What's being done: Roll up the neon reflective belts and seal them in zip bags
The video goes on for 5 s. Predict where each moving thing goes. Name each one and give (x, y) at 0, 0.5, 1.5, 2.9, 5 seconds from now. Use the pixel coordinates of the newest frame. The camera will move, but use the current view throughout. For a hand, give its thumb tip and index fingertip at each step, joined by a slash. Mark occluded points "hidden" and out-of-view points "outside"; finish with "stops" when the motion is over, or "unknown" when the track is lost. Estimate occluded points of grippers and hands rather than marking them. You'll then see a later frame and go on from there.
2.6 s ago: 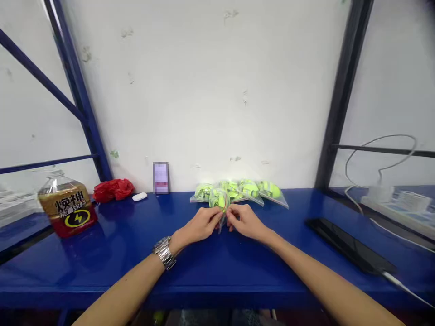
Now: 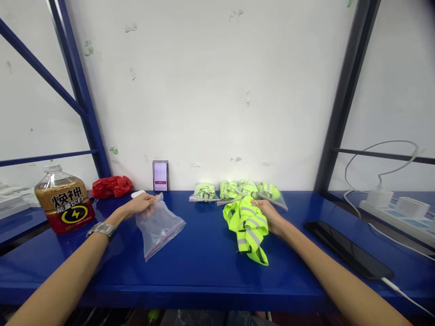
clear plastic zip bag: hidden (175, 220) (176, 200) stops
neon reflective belt with black buckle: (247, 226) (238, 220) (239, 220) (238, 198) (230, 232)
right hand: (249, 201)/(251, 210) (247, 200)/(246, 210) (251, 192)/(246, 194) (256, 206)/(258, 194) (249, 154)/(249, 155)

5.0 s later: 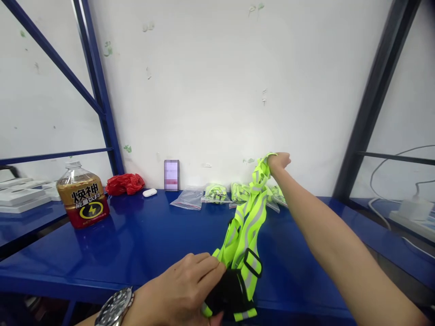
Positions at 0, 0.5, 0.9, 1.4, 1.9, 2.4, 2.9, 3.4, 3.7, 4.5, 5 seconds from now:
neon reflective belt with black buckle: (246, 237) (247, 213) (248, 217) (243, 213) (241, 206) (243, 206) (237, 200) (238, 204) (239, 204) stops
left hand: (216, 310)/(228, 277) (243, 246)/(243, 225) (242, 251)/(243, 230) (238, 243)/(235, 219) (237, 236)/(240, 215) (236, 231)/(234, 209) (222, 213)/(213, 195) (232, 224)/(227, 203) (232, 226)/(230, 204) (251, 241)/(249, 242) (240, 201)/(247, 205)
right hand: (264, 155)/(264, 155) (236, 172)/(234, 161) (232, 187)/(235, 187) (239, 210)/(236, 205) (245, 227)/(239, 219) (245, 231)/(240, 209) (261, 212)/(260, 194) (250, 228)/(245, 199) (252, 230)/(245, 197) (251, 222)/(246, 202) (252, 222)/(246, 211)

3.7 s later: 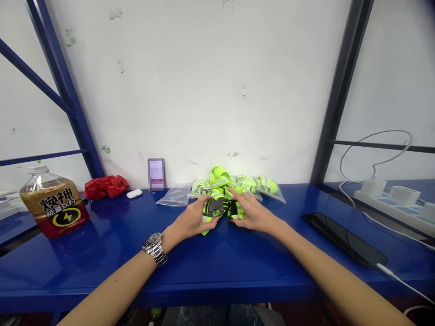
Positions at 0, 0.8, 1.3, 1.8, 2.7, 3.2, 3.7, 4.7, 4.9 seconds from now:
neon reflective belt with black buckle: (222, 197) (224, 197) (224, 195) (222, 189) (227, 190) (227, 190) (224, 195) (222, 195) (220, 196)
left hand: (216, 219)/(213, 198) (234, 230)/(233, 231) (222, 193)/(229, 197) (219, 187)/(218, 188) (224, 194)/(221, 191) unknown
right hand: (235, 220)/(227, 190) (234, 213)/(229, 194) (235, 213)/(230, 202) (225, 227)/(213, 218) (237, 188)/(241, 184) (242, 191)/(247, 185) unknown

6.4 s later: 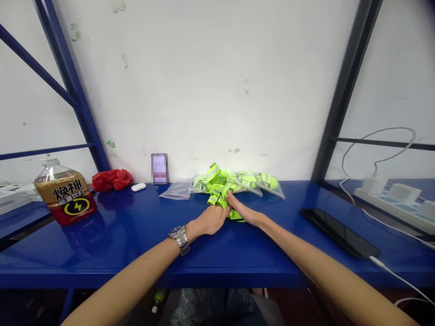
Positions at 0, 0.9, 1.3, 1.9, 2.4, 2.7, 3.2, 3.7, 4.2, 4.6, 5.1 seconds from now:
neon reflective belt with black buckle: (222, 192) (222, 192) (223, 194) (222, 194) (221, 191) (222, 196) stops
left hand: (231, 210)/(225, 220) (225, 215)/(223, 219) (227, 210)/(223, 219) (227, 205)/(211, 213) (218, 209)/(220, 213) (219, 212)/(218, 216) (216, 214)/(218, 210) (222, 214)/(219, 213) (220, 221)/(221, 215) (217, 205)/(218, 208) (217, 208)/(216, 211)
right hand: (227, 194)/(222, 201) (227, 219)/(222, 207) (225, 222)/(225, 210) (223, 216)/(226, 212) (226, 206)/(230, 215) (223, 207)/(234, 218) (224, 206)/(225, 205) (228, 205)/(227, 205) (225, 219)/(226, 216) (223, 202)/(225, 204) (219, 220)/(221, 213)

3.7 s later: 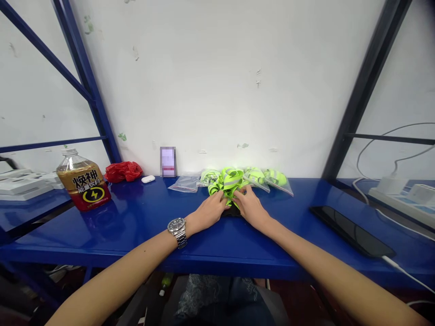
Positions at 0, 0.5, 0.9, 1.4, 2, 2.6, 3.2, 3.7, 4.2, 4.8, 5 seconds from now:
neon reflective belt with black buckle: (228, 189) (228, 189) (226, 194) (227, 191) (226, 189) (229, 192) (229, 191) (227, 191) (227, 199) stops
left hand: (229, 207)/(226, 206) (227, 213)/(228, 208) (225, 198)/(225, 201) (224, 201)/(223, 204) (221, 204)/(219, 206) (219, 192)/(217, 194) (213, 198)/(222, 194) (222, 207)/(223, 196) (222, 193)/(216, 201) (223, 192)/(221, 193) (223, 193)/(222, 194)
right hand: (236, 198)/(234, 198) (232, 212)/(234, 209) (231, 195)/(232, 197) (227, 213)/(228, 206) (234, 203)/(231, 202) (228, 192)/(231, 192) (226, 204)/(230, 197) (228, 213)/(229, 195) (228, 198)/(230, 196) (233, 188)/(233, 194) (224, 216)/(224, 190)

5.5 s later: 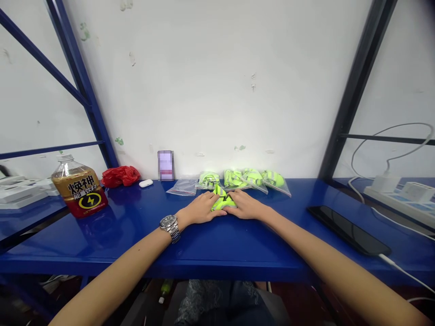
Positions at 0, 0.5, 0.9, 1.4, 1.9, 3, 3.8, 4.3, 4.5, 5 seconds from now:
neon reflective belt with black buckle: (222, 199) (227, 204) (226, 201) (225, 206) (225, 206) (225, 195) (237, 187) (238, 193) (239, 194) (233, 191)
left hand: (226, 214)/(223, 200) (226, 191)/(211, 201) (226, 189)/(222, 189) (222, 194)/(221, 198) (229, 218)/(223, 203) (218, 202)/(223, 187) (236, 203)/(231, 179) (248, 215)/(239, 181) (250, 213)/(243, 184) (243, 199)/(233, 181)
right hand: (225, 209)/(226, 199) (224, 192)/(234, 201) (227, 189)/(231, 195) (222, 208)/(224, 202) (225, 220)/(224, 194) (228, 209)/(226, 184) (242, 198)/(242, 180) (240, 197)/(240, 175) (248, 185)/(243, 171) (245, 179)/(240, 172)

